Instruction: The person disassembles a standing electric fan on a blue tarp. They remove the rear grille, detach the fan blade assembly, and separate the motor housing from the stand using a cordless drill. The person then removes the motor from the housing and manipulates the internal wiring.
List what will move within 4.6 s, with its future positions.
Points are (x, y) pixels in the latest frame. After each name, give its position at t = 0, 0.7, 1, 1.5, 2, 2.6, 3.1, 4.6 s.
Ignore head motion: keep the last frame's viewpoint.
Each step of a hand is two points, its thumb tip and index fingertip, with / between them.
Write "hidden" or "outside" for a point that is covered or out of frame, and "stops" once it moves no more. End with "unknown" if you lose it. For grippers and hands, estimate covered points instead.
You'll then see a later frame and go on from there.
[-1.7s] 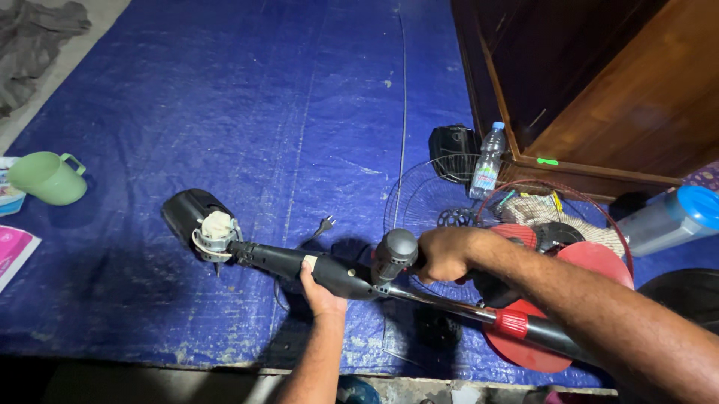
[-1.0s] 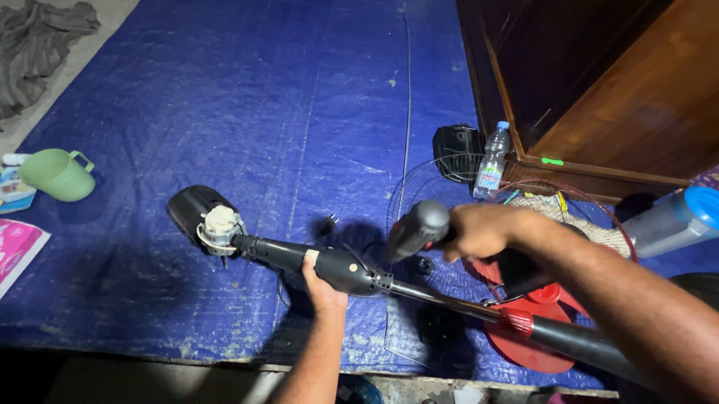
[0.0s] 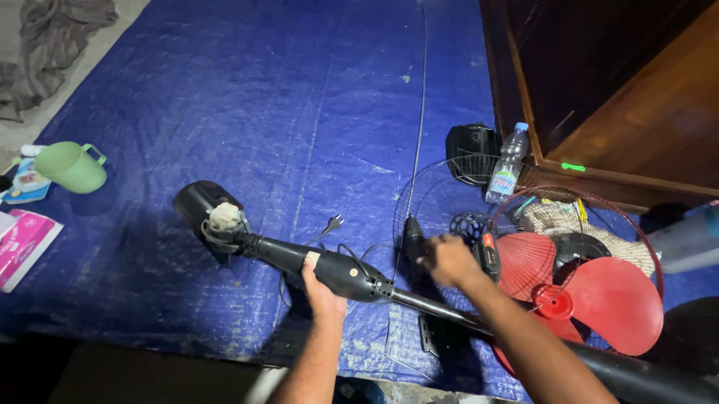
fan motor with black control housing: (299, 260) (298, 250) (294, 244) (283, 247) (243, 249) (298, 268) (318, 277) (283, 229)
fan stand with round base and red collar: (477, 324) (547, 329) (547, 333) (553, 336) (608, 339) (591, 298) (623, 308) (487, 212)
left hand: (306, 261)/(325, 252) (303, 251)/(321, 243) (297, 244)/(318, 235) (289, 247)/(311, 237) (245, 250)/(265, 237) (303, 270)/(318, 262) (323, 281)/(334, 276) (348, 285)/(349, 273)
right hand: (421, 265)/(428, 249) (394, 290)/(408, 291) (398, 293)/(417, 289) (400, 299)/(419, 294) (442, 285)/(460, 278) (442, 292)/(455, 274) (489, 317)/(503, 300) (276, 345)/(282, 330)

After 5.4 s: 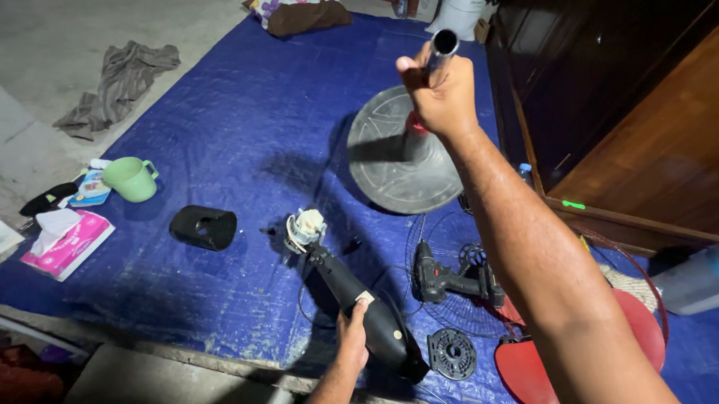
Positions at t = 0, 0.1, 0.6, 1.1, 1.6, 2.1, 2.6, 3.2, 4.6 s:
fan motor with black control housing: (348, 292) (349, 292) (348, 290) (348, 288) (349, 284) (343, 271) (348, 271) (361, 273) (363, 270)
fan stand with round base and red collar: (417, 123) (411, 127) (389, 123) (406, 114) (408, 104) stops
left hand: (361, 303)/(362, 297) (362, 302)/(362, 295) (361, 301)/(361, 294) (360, 300)/(360, 294) (361, 295)/(360, 290) (354, 283)/(356, 278) (358, 279)/(357, 274) (372, 287)/(364, 277) (374, 247)/(342, 252)
right hand: (403, 63)/(421, 82) (409, 56)/(424, 75) (398, 30)/(406, 37) (410, 42)/(424, 31) (418, 41)/(440, 8) (423, 280)/(418, 277) (402, 350)/(421, 309) (410, 341)/(414, 315) (438, 335)/(417, 341)

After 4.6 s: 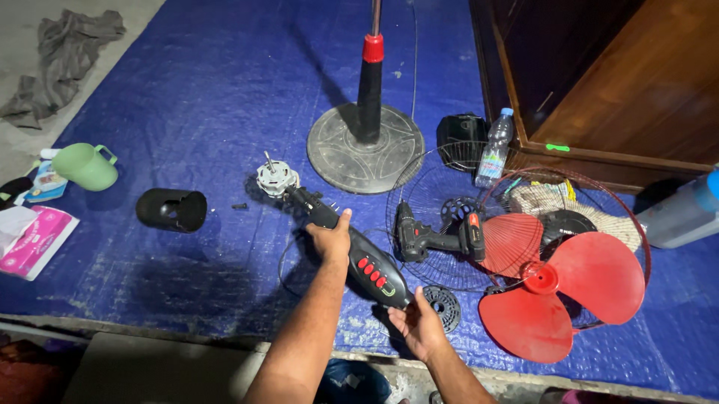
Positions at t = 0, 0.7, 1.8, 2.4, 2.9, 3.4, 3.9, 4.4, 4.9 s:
fan motor with black control housing: (339, 236) (339, 233) (343, 236) (350, 252) (341, 257) (351, 255) (363, 243) (370, 251) (382, 258)
left hand: (348, 211)/(317, 220) (345, 210)/(314, 219) (339, 229)/(337, 220) (337, 239)/(342, 218) (294, 228)/(344, 218) (310, 227)/(357, 223) (334, 226)/(367, 209) (355, 226)/(363, 217) (376, 236)/(364, 216)
right hand: (419, 290)/(399, 298) (431, 283)/(408, 285) (415, 303)/(412, 285) (406, 332)/(418, 301) (392, 346)/(411, 305) (375, 325)/(377, 281) (373, 323)/(397, 258) (380, 328)/(384, 265) (378, 308)/(385, 257)

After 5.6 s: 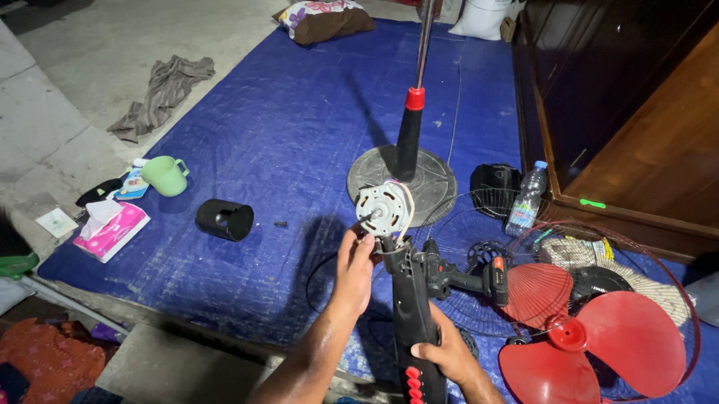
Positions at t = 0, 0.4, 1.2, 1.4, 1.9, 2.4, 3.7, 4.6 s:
fan motor with black control housing: (410, 294) (412, 297) (416, 300) (421, 303) (413, 311) (414, 309) (406, 266) (403, 278)
left hand: (368, 237)/(373, 221) (385, 255)/(387, 236) (360, 252)/(333, 229) (348, 253)/(343, 245) (389, 252)/(381, 243) (365, 231)/(367, 230) (417, 278)/(385, 227) (396, 297)/(379, 237)
right hand: (416, 351)/(410, 303) (405, 348)/(420, 301) (406, 349)/(431, 305) (410, 352)/(431, 310) (410, 367)/(417, 317) (420, 365)/(413, 317) (457, 267)/(460, 254) (459, 288)/(465, 297)

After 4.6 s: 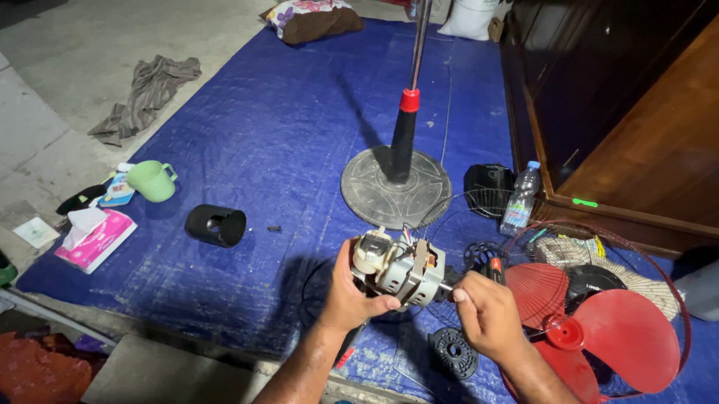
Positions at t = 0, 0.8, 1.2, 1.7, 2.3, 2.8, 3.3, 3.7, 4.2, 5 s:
fan motor with black control housing: (402, 283) (401, 287) (399, 286) (393, 291) (409, 300) (401, 294) (397, 270) (388, 270) (389, 279) (414, 286)
small black knob: (274, 229) (274, 229) (274, 229) (274, 229) (274, 229) (274, 229) (274, 229) (275, 210) (325, 172) (349, 170)
left hand: (396, 303)/(377, 241) (393, 309)/(371, 239) (391, 302)/(373, 241) (394, 286)/(368, 239) (383, 272)/(373, 243) (370, 263)/(372, 260) (301, 247)/(289, 232) (286, 237)/(289, 216) (336, 201)/(337, 191) (366, 203)/(370, 189)
right hand: (459, 292)/(465, 301) (444, 306)/(446, 320) (442, 301)/(458, 304) (396, 334)/(417, 276) (401, 327)/(399, 310) (394, 315)/(391, 299) (384, 297)/(387, 279) (370, 299)/(378, 271) (370, 309)/(380, 275) (398, 320)/(407, 278)

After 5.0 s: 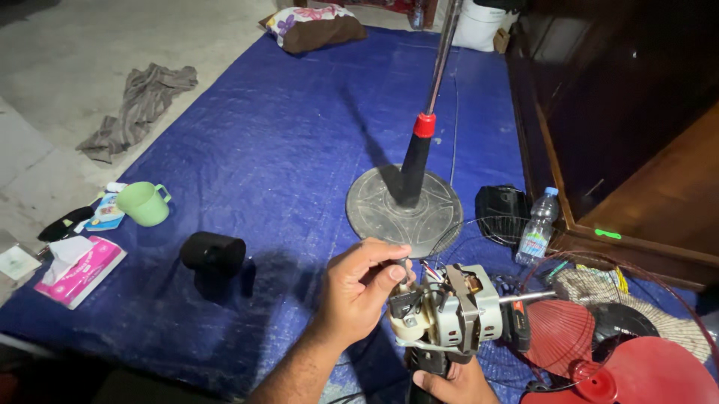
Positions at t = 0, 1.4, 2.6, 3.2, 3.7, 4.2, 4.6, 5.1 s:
fan motor with black control housing: (438, 337) (440, 346) (427, 337) (424, 332) (445, 339) (456, 318) (482, 286) (471, 302)
small black knob: (402, 263) (399, 297) (348, 265) (331, 285) (326, 290) (326, 311) (326, 329) (326, 329)
black power cord: (354, 394) (354, 394) (354, 394) (354, 394) (354, 394) (354, 394) outside outside
left hand: (401, 269)/(406, 252) (389, 282)/(390, 275) (363, 263)/(362, 254) (305, 227)/(303, 226) (336, 291)/(335, 283) (348, 325)/(345, 308) outside outside
right hand: (421, 377)/(429, 326) (425, 376)/(425, 338) (412, 373)/(416, 334) (417, 376)/(417, 324) (429, 363)/(435, 329) (437, 336)/(441, 315) (456, 303)/(460, 286) (448, 317)/(454, 299)

